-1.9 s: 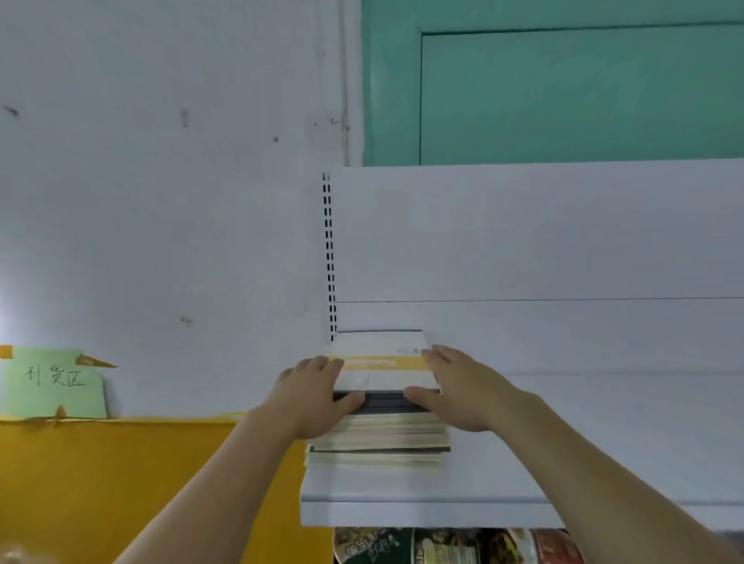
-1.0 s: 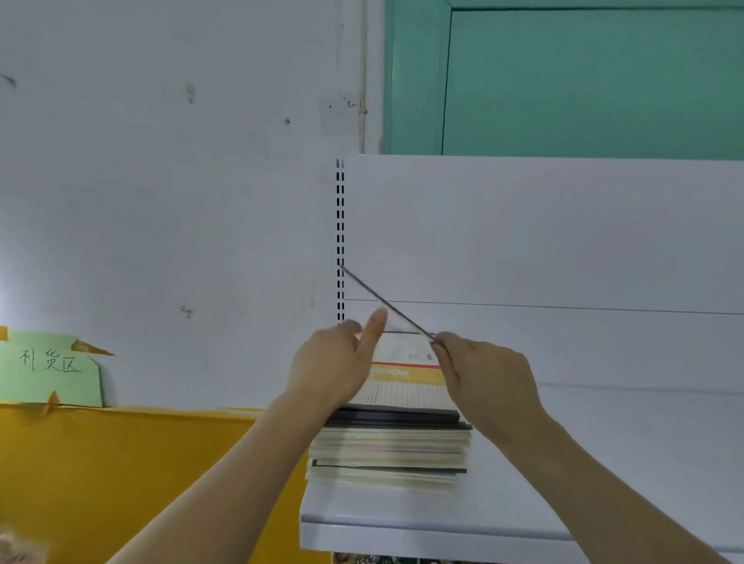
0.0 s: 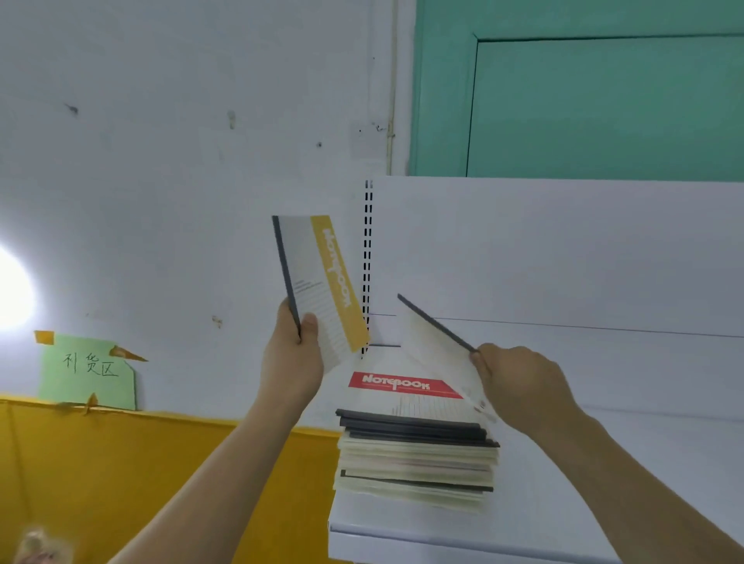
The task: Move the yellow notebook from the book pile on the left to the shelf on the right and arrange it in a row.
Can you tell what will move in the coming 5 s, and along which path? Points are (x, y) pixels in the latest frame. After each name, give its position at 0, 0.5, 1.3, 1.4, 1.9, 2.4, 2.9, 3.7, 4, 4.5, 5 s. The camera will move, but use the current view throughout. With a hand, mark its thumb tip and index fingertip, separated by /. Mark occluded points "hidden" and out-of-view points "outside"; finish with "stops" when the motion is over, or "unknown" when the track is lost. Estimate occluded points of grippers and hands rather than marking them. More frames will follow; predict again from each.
yellow notebook: (321, 288) (365, 282) hidden hidden hidden hidden hidden hidden hidden hidden hidden
yellow notebook: (444, 358) (401, 299) (658, 362) outside outside outside outside outside outside outside outside
left hand: (309, 307)/(307, 289) (386, 312)/(393, 304) (571, 343)/(576, 327) (650, 353)/(629, 311) outside outside outside outside outside outside outside
right hand: (475, 358)/(484, 365) (385, 378)/(383, 333) (640, 455)/(676, 368) (734, 470)/outside outside outside outside outside outside outside outside

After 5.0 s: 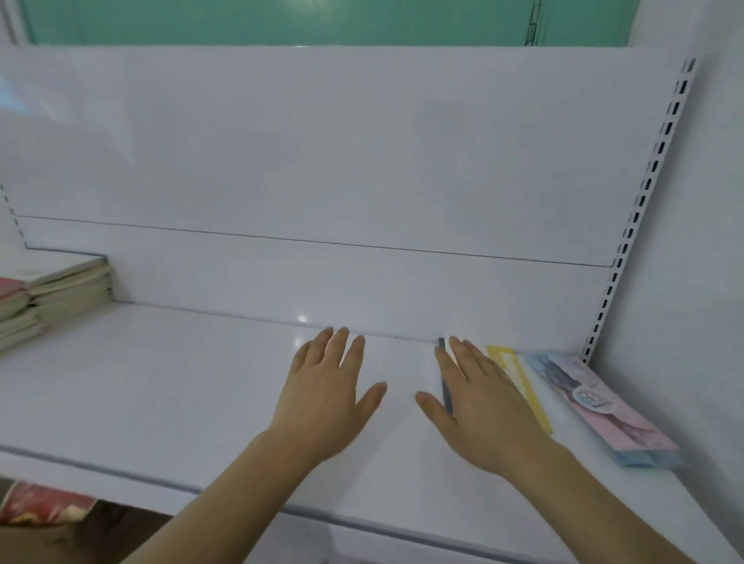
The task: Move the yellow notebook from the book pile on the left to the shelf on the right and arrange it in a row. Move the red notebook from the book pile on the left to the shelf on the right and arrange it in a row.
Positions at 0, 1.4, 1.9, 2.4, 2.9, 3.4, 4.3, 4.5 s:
red notebook: (9, 288) (9, 288) (31, 298) (8, 268) outside outside hidden hidden
left hand: (384, 378)/(359, 332) outside outside outside outside outside outside outside
right hand: (423, 389)/(440, 339) outside outside outside outside outside outside outside

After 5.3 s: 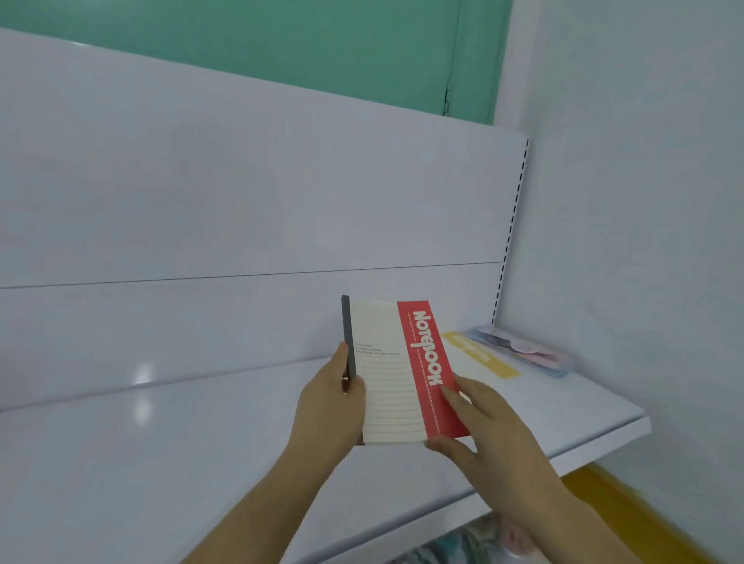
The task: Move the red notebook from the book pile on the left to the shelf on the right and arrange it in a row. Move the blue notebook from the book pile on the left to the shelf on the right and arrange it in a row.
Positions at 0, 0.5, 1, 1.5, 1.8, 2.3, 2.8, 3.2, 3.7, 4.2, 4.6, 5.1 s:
red notebook: (403, 371) (404, 377) (399, 375) (396, 377) (395, 377) (389, 378) (389, 377) (402, 366) stops
left hand: (363, 365)/(373, 346) (415, 411)/(378, 363) (407, 397)/(380, 397) (402, 398)/(383, 387) (399, 398)/(380, 392) (394, 400)/(381, 397) (401, 397)/(382, 368) (334, 408)/(299, 370) outside outside outside unknown
right hand: (425, 432)/(439, 368) (432, 399)/(429, 366) (443, 386)/(441, 383) (445, 385)/(433, 368) (446, 383)/(432, 368) (442, 386)/(434, 381) (447, 383)/(434, 363) (395, 406)/(385, 359) outside outside outside unknown

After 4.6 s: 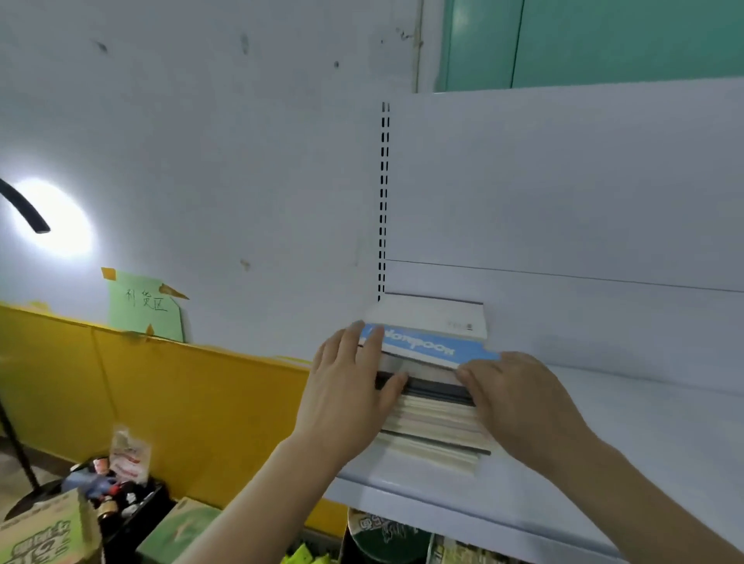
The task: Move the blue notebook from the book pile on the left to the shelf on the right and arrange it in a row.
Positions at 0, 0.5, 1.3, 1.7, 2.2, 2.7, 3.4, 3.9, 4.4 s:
blue notebook: (424, 351) (442, 312) (327, 320) (368, 268) hidden hidden hidden hidden hidden
blue notebook: hidden (339, 346) (442, 309) (413, 307) (602, 385) outside outside outside outside
left hand: (401, 364)/(378, 322) (386, 344)/(388, 312) (265, 321)/(266, 293) (360, 318)/(369, 289) (537, 370)/(540, 321) outside outside outside outside
right hand: (475, 372)/(479, 393) (413, 419)/(410, 380) (482, 310)/(498, 344) (384, 387)/(395, 366) (638, 516)/(681, 414) outside outside outside outside

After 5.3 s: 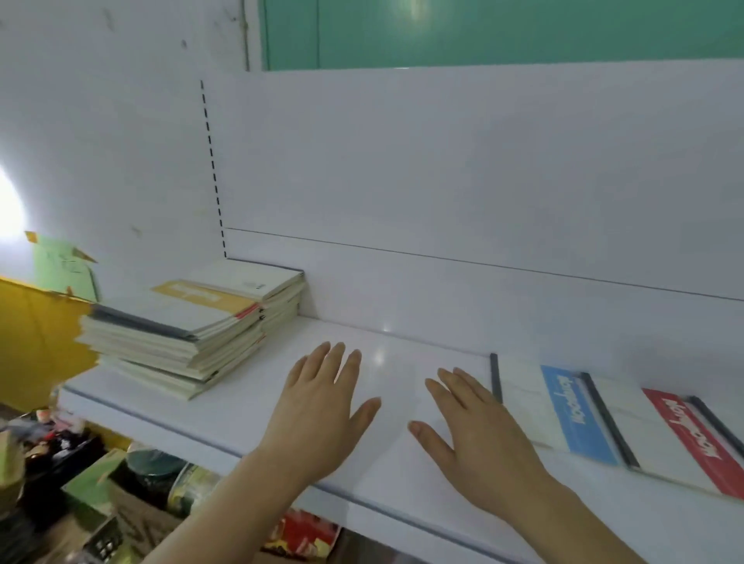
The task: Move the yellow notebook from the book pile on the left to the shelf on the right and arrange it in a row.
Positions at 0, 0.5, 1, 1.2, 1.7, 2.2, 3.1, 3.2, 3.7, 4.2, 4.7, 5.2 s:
yellow notebook: (180, 307) (180, 307) (180, 307) (192, 304) (158, 274) (128, 284) (178, 257) (197, 259) hidden hidden hidden hidden
yellow notebook: hidden hidden hidden hidden (113, 296) (136, 302) (119, 269) (139, 274) (439, 389) outside outside outside
left hand: (379, 391)/(357, 338) (108, 366)/(112, 343) (132, 307)/(143, 315) (131, 299)/(142, 318) (98, 285)/(109, 294) (38, 270)/(43, 274) (118, 294)/(131, 269) (143, 301)/(151, 281) (396, 376)/(412, 365) outside outside outside
right hand: (420, 417)/(428, 367) (132, 362)/(182, 315) (138, 322)/(173, 336) (144, 307)/(170, 332) (61, 321)/(89, 309) (135, 318)/(161, 340) (89, 342)/(121, 292) (107, 353)/(135, 298) (464, 494)/(534, 438) outside outside outside

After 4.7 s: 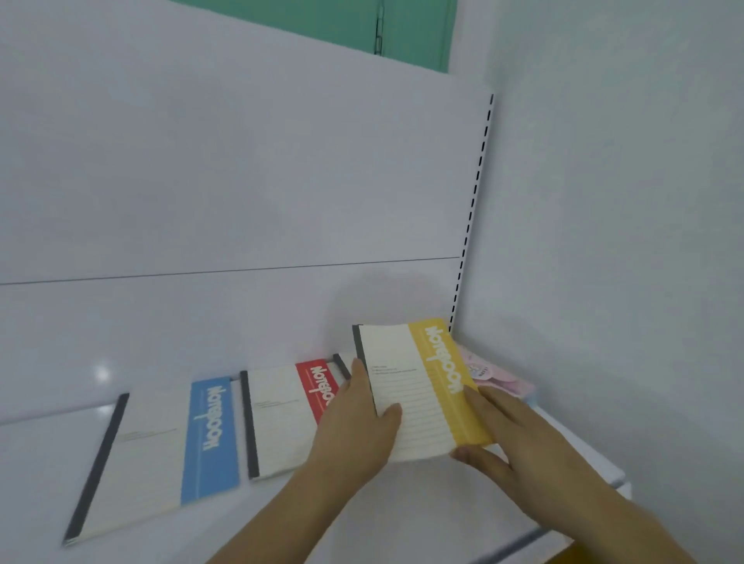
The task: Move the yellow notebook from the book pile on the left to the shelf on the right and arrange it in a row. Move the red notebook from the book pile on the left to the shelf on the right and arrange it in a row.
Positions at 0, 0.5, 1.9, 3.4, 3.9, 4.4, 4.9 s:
yellow notebook: (418, 390) (409, 388) (405, 381) hidden hidden hidden hidden
left hand: (399, 400)/(384, 364) (422, 436)/(372, 404) (385, 398)/(365, 361) unknown
right hand: (450, 445)/(457, 393) (446, 412)/(450, 407) (427, 411)/(412, 384) unknown

